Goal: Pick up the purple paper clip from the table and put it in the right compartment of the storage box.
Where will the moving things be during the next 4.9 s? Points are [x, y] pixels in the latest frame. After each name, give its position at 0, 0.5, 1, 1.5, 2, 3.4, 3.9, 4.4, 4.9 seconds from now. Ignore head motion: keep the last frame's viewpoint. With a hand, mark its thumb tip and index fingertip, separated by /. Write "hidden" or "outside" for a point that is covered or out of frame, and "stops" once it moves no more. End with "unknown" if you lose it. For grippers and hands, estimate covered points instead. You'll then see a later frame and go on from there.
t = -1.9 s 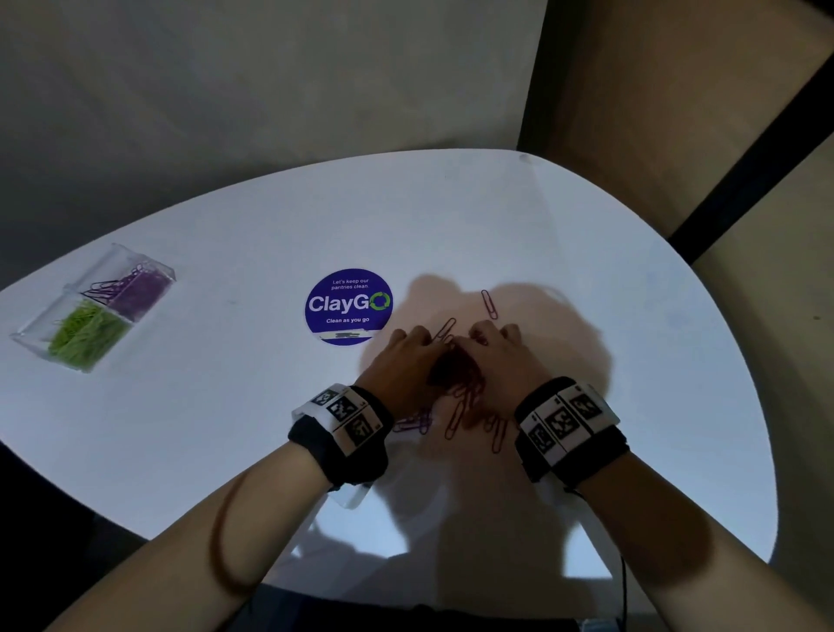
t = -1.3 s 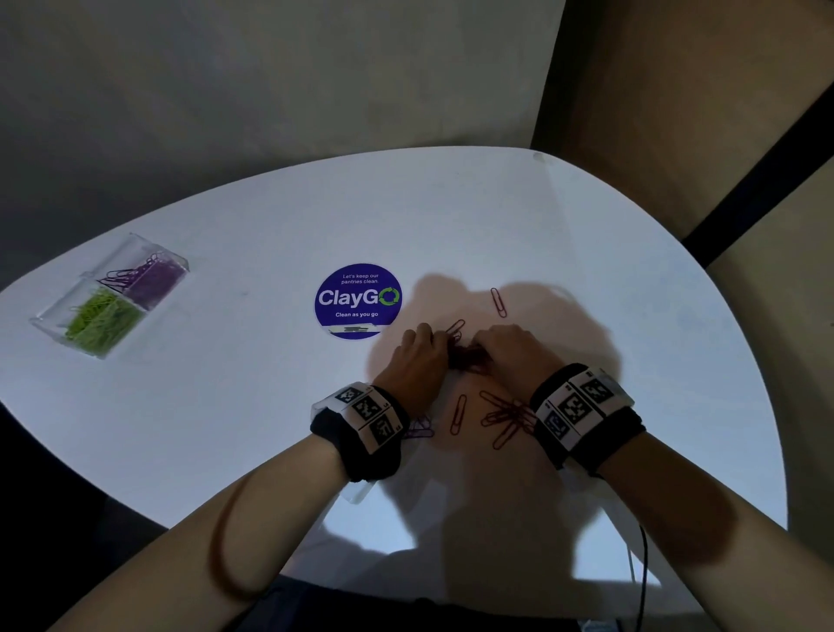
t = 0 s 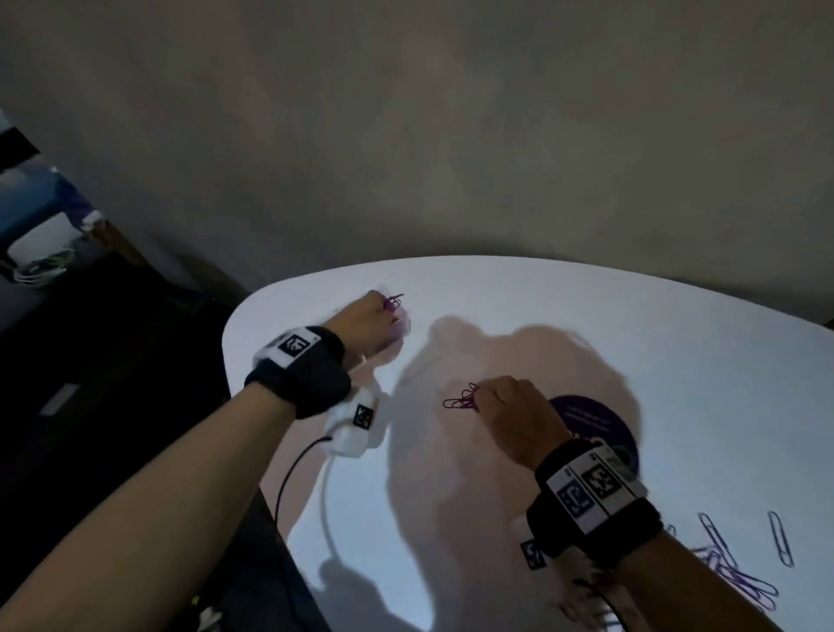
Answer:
bunch of purple paper clips: [392, 304] [383, 304] [375, 304] hidden hidden hidden hidden hidden hidden
bunch of purple paper clips: [461, 399] [418, 373] [403, 377] [378, 285] [356, 312] hidden hidden hidden hidden
left hand: [395, 314]/[406, 322] [381, 303]/[378, 308] [356, 291]/[381, 289] [297, 311]/[326, 308] [300, 315]/[326, 315] [574, 536]/[568, 516] [662, 631]/[649, 595] outside/[733, 557] [717, 621]/[728, 581]
right hand: [479, 420]/[484, 431] [427, 364]/[441, 387] [414, 392]/[414, 395] [377, 279]/[394, 287] [362, 314]/[371, 308] outside outside outside outside/[722, 597]

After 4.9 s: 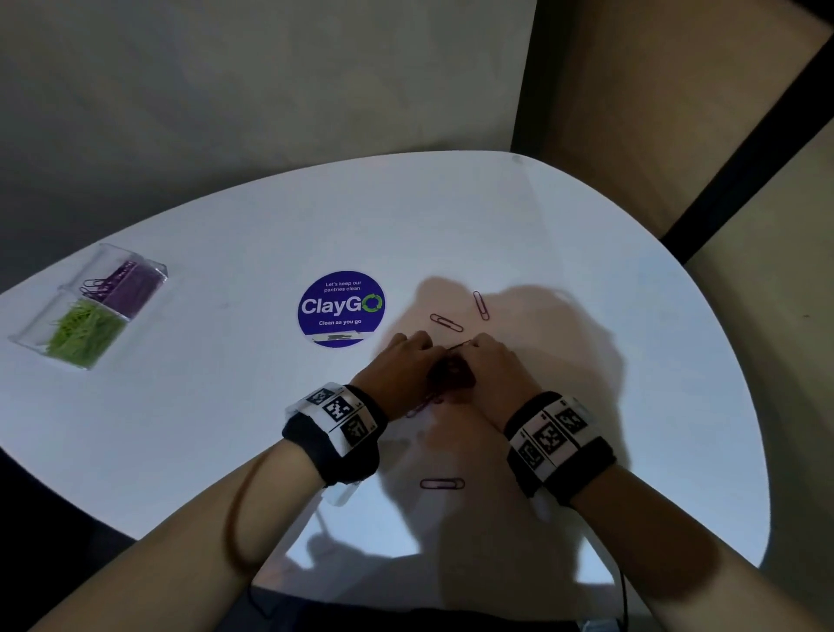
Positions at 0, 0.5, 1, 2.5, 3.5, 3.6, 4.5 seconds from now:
bunch of purple paper clips: [442, 374] [425, 369] [264, 328] hidden hidden hidden hidden
bunch of purple paper clips: [460, 374] [455, 368] [376, 330] [69, 243] hidden hidden hidden
left hand: [442, 376]/[449, 349] [427, 365]/[426, 361] [277, 333]/[281, 325] [100, 327]/[111, 329] [222, 353]/[240, 343] [265, 362]/[278, 342] [440, 324]/[474, 304]
right hand: [442, 393]/[446, 361] [454, 356]/[451, 367] [365, 343]/[364, 323] [61, 246]/[57, 230] [169, 254]/[169, 254] [274, 263]/[273, 258] [519, 465]/[522, 451]

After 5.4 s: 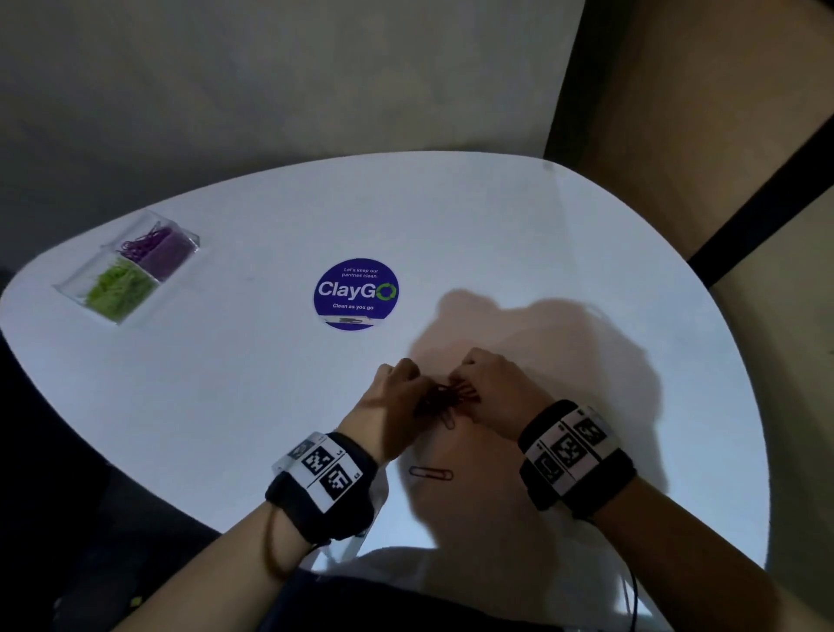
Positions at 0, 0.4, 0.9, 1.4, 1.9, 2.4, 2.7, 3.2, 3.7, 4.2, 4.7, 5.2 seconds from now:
bunch of purple paper clips: [434, 397] [434, 406] [435, 424] [427, 404] [305, 339] [116, 225] [147, 230] hidden hidden hidden hidden hidden
bunch of purple paper clips: [461, 394] [455, 414] [457, 430] [447, 408] [393, 356] [213, 270] [155, 224] [125, 242] hidden hidden hidden hidden
bunch of purple paper clips: hidden hidden hidden hidden hidden hidden hidden hidden hidden hidden [448, 402] [449, 422]
left hand: [439, 413]/[440, 385] [437, 474]/[446, 396] [434, 425]/[451, 401] [408, 407]/[418, 401] [307, 352]/[301, 360] [118, 232]/[115, 233] [148, 240]/[135, 229] [66, 291]/[74, 291] [108, 328]/[119, 328] [336, 399]/[340, 390] [382, 431]/[410, 389] [389, 410]/[405, 374]
right hand: [455, 399]/[449, 385] [451, 483]/[451, 400] [436, 461]/[453, 409] [449, 403]/[448, 408] [378, 369]/[378, 348] [210, 287]/[199, 267] [153, 239]/[139, 217] [125, 248]/[126, 236] [116, 230]/[111, 217] [363, 391]/[360, 335] [477, 458]/[447, 397] [448, 441]/[442, 411]

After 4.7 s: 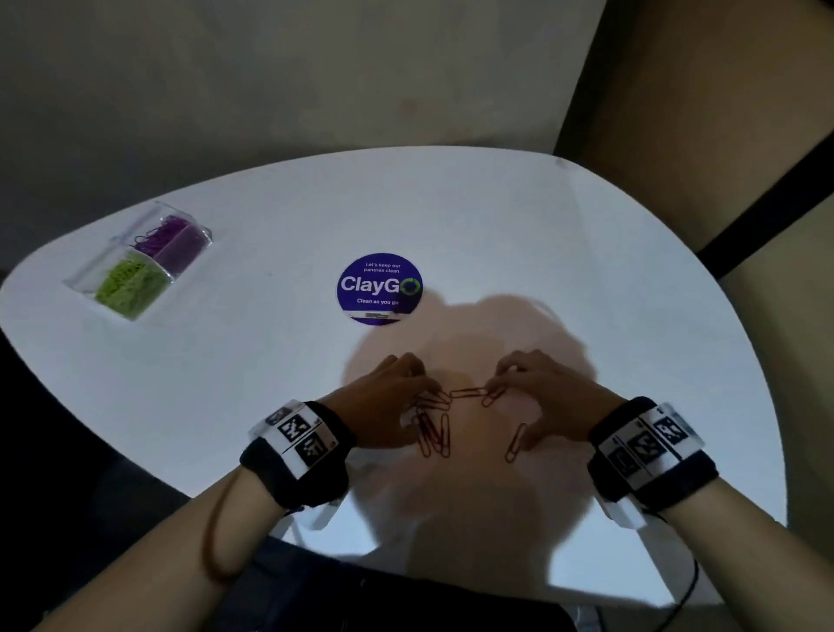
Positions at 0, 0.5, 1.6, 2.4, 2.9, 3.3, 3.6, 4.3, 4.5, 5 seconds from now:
few purple paper clips: [431, 427] [447, 430] [455, 426] [463, 432] [466, 437] [449, 436] [434, 441] [416, 457] [374, 397] [137, 213]
bunch of purple paper clips: [482, 394] [485, 413] [472, 431] [470, 433] [475, 438] [462, 437] [453, 434] [446, 424] [415, 395] [252, 287]
left hand: [419, 424]/[444, 382] [425, 403]/[439, 367] [460, 432]/[457, 421] [450, 434]/[439, 446] [445, 441]/[442, 453] [453, 439]/[455, 440] [453, 444]/[456, 445] [414, 446]/[412, 443] [368, 400]/[371, 396] [132, 216]/[140, 212]
right hand: [515, 448]/[481, 390] [485, 432]/[475, 403] [456, 431]/[456, 421] [469, 423]/[466, 425] [464, 429]/[464, 425] [453, 447]/[458, 430] [450, 437]/[457, 429] [449, 429]/[447, 423] [414, 406]/[425, 410] [262, 325]/[256, 315]

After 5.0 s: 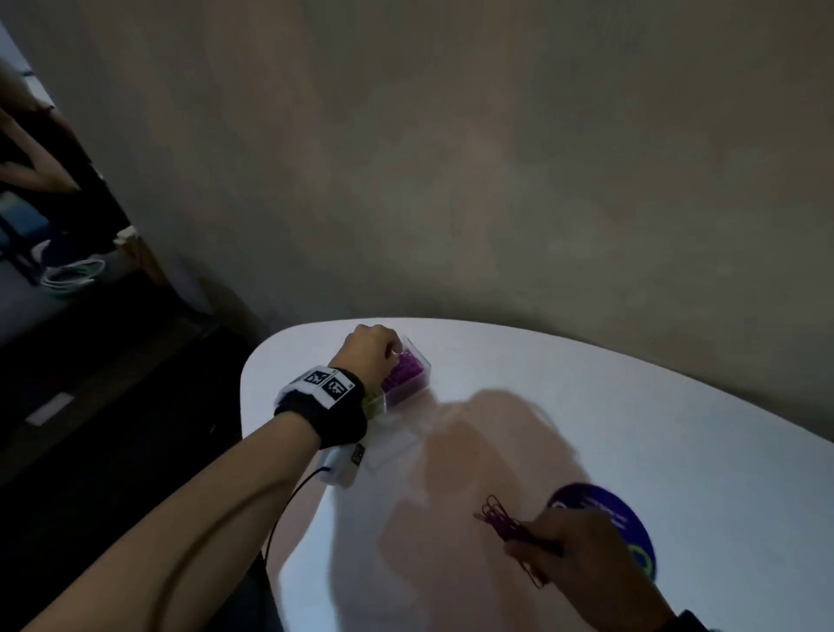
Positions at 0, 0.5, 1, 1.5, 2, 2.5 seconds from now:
clear two-compartment storage box: [390, 382] [390, 382] [390, 382] [390, 382] [441, 436] [597, 568]
bunch of purple paper clips: [507, 526] [399, 349] hidden hidden hidden hidden
left hand: [391, 354]/[396, 351] [328, 358]/[331, 363] [323, 366]/[326, 371] [328, 368]/[320, 363] [399, 404]/[381, 368] [578, 528]/[565, 495]
right hand: [498, 575]/[514, 584] [409, 348]/[412, 336] [394, 367]/[392, 359] [401, 372]/[399, 336] [481, 441]/[492, 403] [628, 603]/[659, 506]

